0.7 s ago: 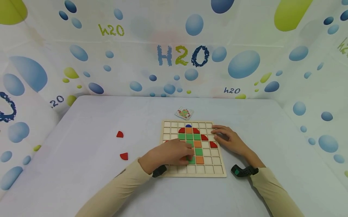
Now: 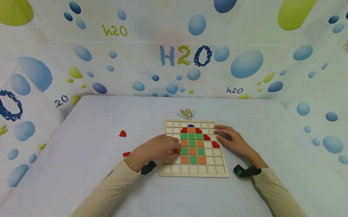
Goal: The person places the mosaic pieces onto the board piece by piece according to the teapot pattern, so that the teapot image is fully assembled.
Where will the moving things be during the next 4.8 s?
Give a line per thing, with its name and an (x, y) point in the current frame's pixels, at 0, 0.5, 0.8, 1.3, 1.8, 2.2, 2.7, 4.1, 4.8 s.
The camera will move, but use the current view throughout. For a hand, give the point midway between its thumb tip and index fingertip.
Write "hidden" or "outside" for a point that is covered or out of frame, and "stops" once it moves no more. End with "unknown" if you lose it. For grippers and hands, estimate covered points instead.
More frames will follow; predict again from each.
red quarter-circle piece: (122, 134) (122, 134) (122, 134) (122, 134) (122, 133) (122, 133) (124, 133) (146, 142) (161, 142)
left hand: (173, 155) (161, 148) (153, 143) (140, 139) (129, 136) (122, 136) (123, 136) (143, 144) (157, 144)

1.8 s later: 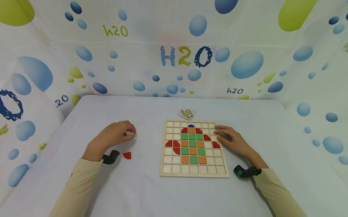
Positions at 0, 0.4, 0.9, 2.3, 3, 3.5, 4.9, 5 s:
red quarter-circle piece: (123, 133) (122, 133) (125, 134) (147, 142) (161, 142) (173, 144) (201, 144) (202, 145)
left hand: (130, 136) (123, 136) (124, 136) (143, 144) (158, 144) (170, 146) (197, 147) (198, 147)

